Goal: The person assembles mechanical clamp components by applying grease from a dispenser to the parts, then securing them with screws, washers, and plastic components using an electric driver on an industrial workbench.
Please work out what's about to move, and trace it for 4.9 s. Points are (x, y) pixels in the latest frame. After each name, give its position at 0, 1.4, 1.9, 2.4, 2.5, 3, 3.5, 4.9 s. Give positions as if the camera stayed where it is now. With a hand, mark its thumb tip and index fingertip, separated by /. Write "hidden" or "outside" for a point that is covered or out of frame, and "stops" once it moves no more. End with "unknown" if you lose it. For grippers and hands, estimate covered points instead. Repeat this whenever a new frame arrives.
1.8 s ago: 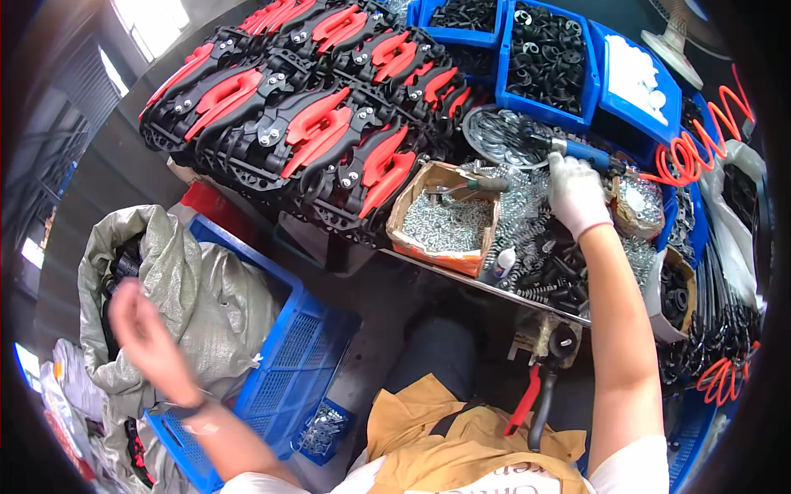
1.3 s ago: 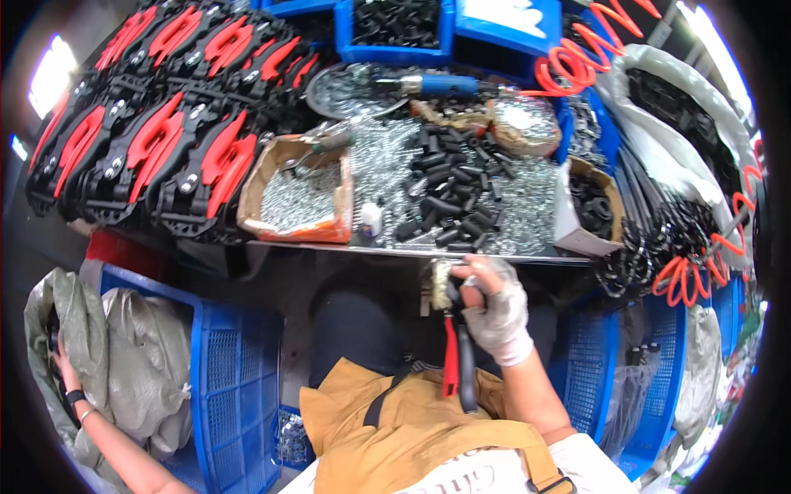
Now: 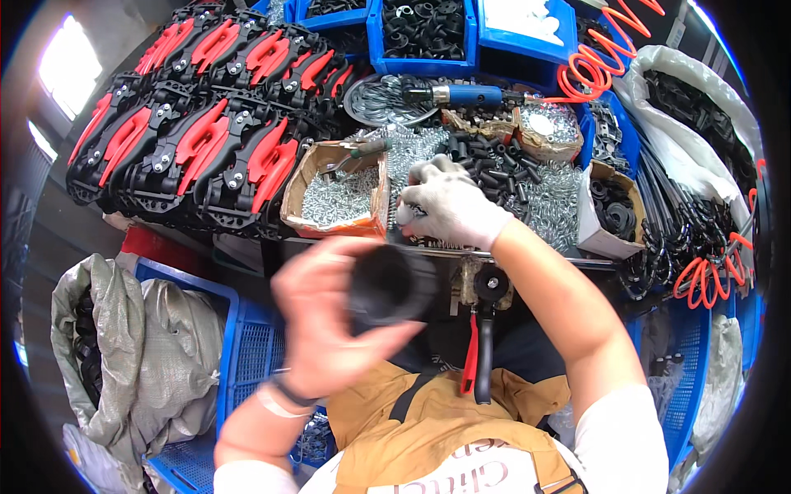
black ribbed plastic cup: (389, 289) (495, 272) stops
small white-tipped dispenser bottle: (405, 222) (553, 233) (516, 275) (525, 295) (529, 294) (532, 299) (530, 305) (398, 225)
black threaded plastic plug: hidden (339, 8) (471, 303) (473, 316) (473, 315) (475, 317) (479, 324) hidden
left hand: (417, 329)/(344, 251) (356, 0)/outside (475, 324)/(461, 277) (474, 342)/(463, 292) (473, 342)/(462, 292) (476, 347)/(469, 294) (477, 335)/(483, 308) (494, 299)/(501, 260)
right hand: (412, 232)/(409, 201) (536, 253)/(554, 219) (522, 269)/(526, 258) (530, 300)/(530, 292) (532, 300)/(532, 292) (533, 306)/(535, 299) (532, 313)/(534, 307) (439, 108)/(438, 83)

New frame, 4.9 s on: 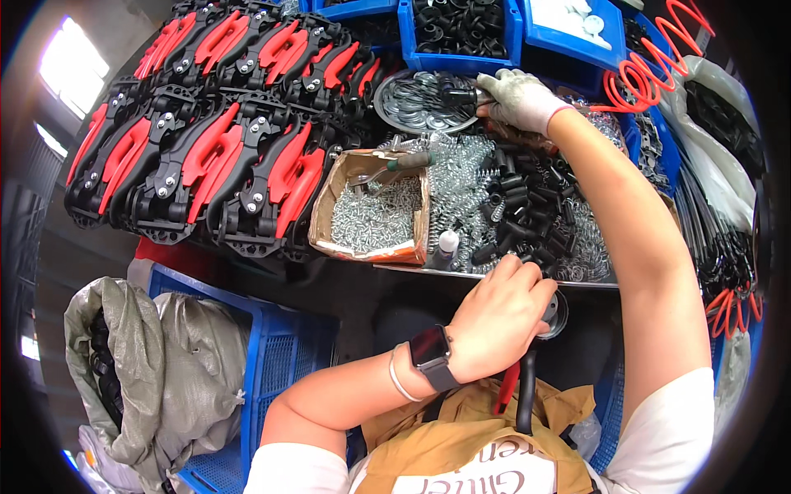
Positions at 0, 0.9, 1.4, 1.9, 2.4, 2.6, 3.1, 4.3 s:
blue pneumatic ratchet wrench: (501, 98) (607, 339) (598, 340) (595, 330) (600, 328) (604, 323) (612, 315) (607, 332)
black ribbed plastic cup: (551, 314) (540, 315) stops
left hand: (537, 328)/(548, 289) (538, 343)/(539, 294) (553, 336)/(527, 294) (561, 340)/(537, 291) (562, 327)/(534, 292) (563, 329)/(537, 295) (553, 339)/(528, 280) (553, 344)/(537, 290)
right hand: (478, 110)/(476, 82) (591, 380)/(604, 331) (583, 372)/(600, 330) (582, 355)/(595, 320) (588, 355)/(595, 324) (590, 352)/(594, 322) (607, 343)/(602, 315) (612, 363)/(615, 328)

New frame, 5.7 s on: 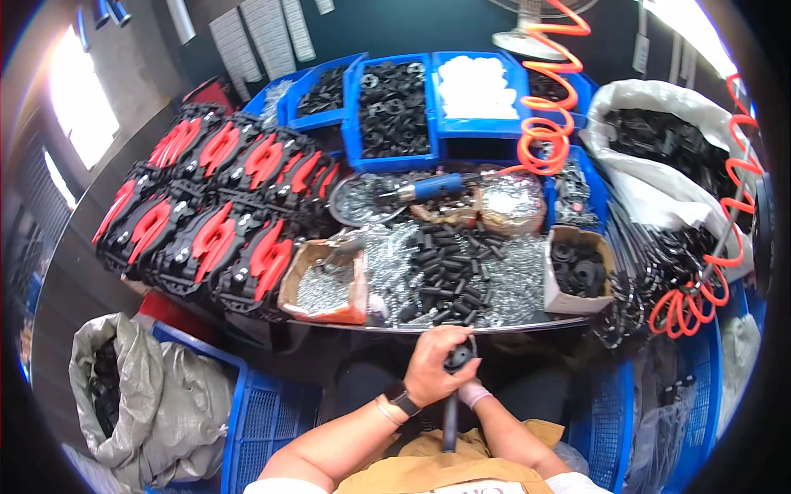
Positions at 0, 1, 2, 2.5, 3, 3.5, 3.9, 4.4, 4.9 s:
large metal washer: hidden hidden hidden hidden hidden hidden (417, 256) (408, 346) (425, 357)
white plastic disc: hidden hidden hidden hidden hidden hidden hidden (376, 353) (396, 367)
left hand: (475, 361)/(464, 336) (538, 230)/(545, 213) (345, 166)/(349, 163) (356, 211)/(352, 202) (359, 208)/(359, 200) (352, 184)/(344, 181) (416, 259)/(409, 256) (401, 346)/(395, 344) (416, 358)/(415, 355)
right hand: (441, 377)/(443, 371) (739, 311)/(746, 291) (524, 194)/(522, 190) (505, 202)/(508, 200) (463, 355)/(467, 344) (459, 357)/(456, 346) (469, 355)/(460, 348) (470, 355)/(450, 348) (467, 352)/(445, 340)

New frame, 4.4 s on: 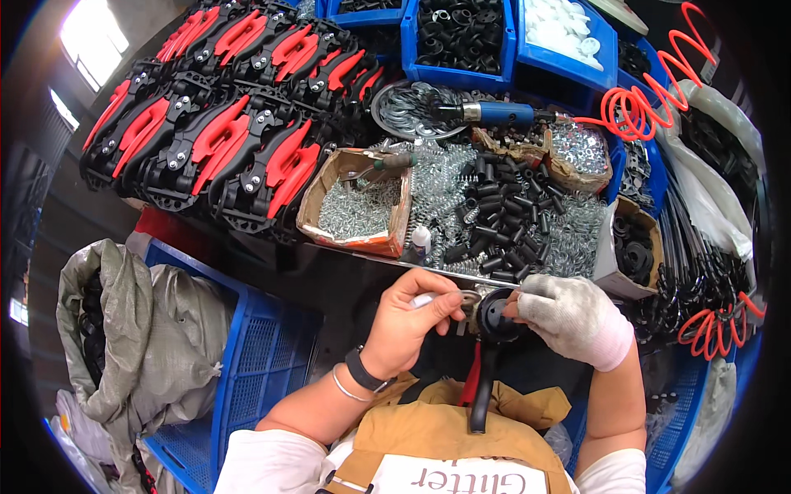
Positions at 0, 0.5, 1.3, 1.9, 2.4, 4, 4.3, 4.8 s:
large metal washer: (467, 300) (480, 316) (487, 319) (488, 321) hidden (509, 312) (512, 316) hidden
white plastic disc: (423, 301) (440, 320) (453, 331) (454, 329) hidden hidden (439, 302) (515, 313)
left hand: (455, 297)/(447, 294) (468, 314)/(465, 309) (475, 317)/(472, 314) (476, 317)/(474, 308) (477, 313)/(493, 307) (485, 322)/(508, 315) (448, 307)/(445, 281) (527, 342)/(528, 277)
right hand: (531, 322)/(515, 312) (529, 318)/(512, 301) (525, 322)/(522, 304) (521, 335)/(534, 295) (515, 329)/(539, 309) (604, 232)/(593, 253) (571, 158)/(581, 159) (565, 190)/(573, 188)

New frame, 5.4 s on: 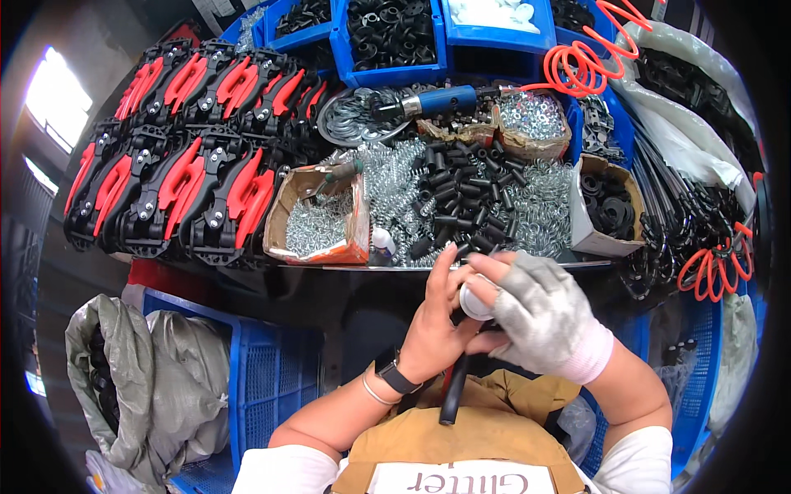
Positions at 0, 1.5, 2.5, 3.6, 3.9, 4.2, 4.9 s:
black and red caulking gun body with rod: (459, 370) (382, 227) (400, 255) (549, 351) (556, 351) (554, 388) (528, 332)
black ribbed plastic cup: hidden (326, 170) (285, 238) (524, 310) (515, 339) (540, 353) (507, 279)
large metal washer: hidden hidden (38, 231) (331, 94) (350, 121) (555, 87) (633, 121)
white plastic disc: (476, 300) (266, 129) (68, 227) (317, 94) (325, 114) (516, 65) (462, 2)
left hand: (487, 318)/(444, 244) (347, 311)/(333, 258) (488, 312)/(468, 273) (532, 374)/(531, 374) (528, 373)/(539, 345) (545, 395)/(555, 354) (524, 344)/(536, 316)
right hand: (484, 326)/(489, 291) (567, 344)/(570, 339) (663, 105)/(665, 93) (563, 369)/(602, 314) (520, 413)/(537, 397) (600, 381)/(603, 347) (531, 456)/(534, 459)

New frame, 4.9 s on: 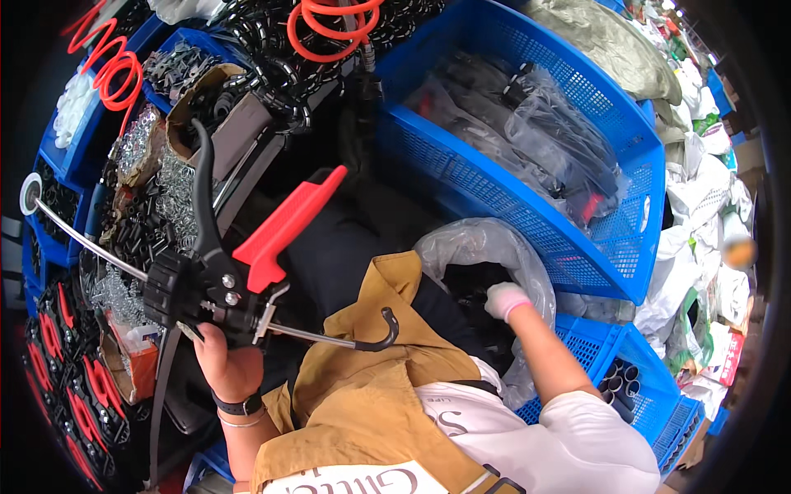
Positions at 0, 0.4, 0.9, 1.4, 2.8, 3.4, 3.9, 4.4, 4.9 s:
black and red caulking gun body with rod: (229, 294) (244, 302) (209, 301) (152, 342) (134, 355) stops
black ribbed plastic cup: (171, 288) (198, 307) (192, 315) (154, 354) (119, 328) stops
large metal washer: (33, 194) (24, 264) (56, 376) hidden hidden hidden hidden hidden hidden
white plastic disc: (30, 194) (32, 252) (59, 367) hidden (63, 250) stops
black plastic side cover with round boss: hidden hidden (186, 260) (172, 349) (139, 352) stops
black power screwdriver: (363, 111) hidden hidden hidden (425, 94) (438, 107) (140, 313) (143, 423) (154, 432)
small silver screw: hidden hidden hidden hidden hidden (92, 362) (180, 362) (205, 368) (217, 372)
left hand: (200, 323)/(208, 283) (264, 346)/(240, 291) (263, 321)/(221, 281) (181, 393)/(183, 318) (139, 361)/(138, 356) (94, 372)/(89, 363) (181, 368)/(196, 373) (202, 375)/(208, 368) (208, 376)/(215, 367)
right hand: (487, 303)/(496, 300) (493, 317)/(502, 289) (240, 271)/(188, 260) (199, 375)/(152, 345) (427, 121)/(439, 96) (427, 137)/(453, 113) (115, 448)/(34, 264) (150, 477)/(60, 404) (156, 481)/(65, 407)

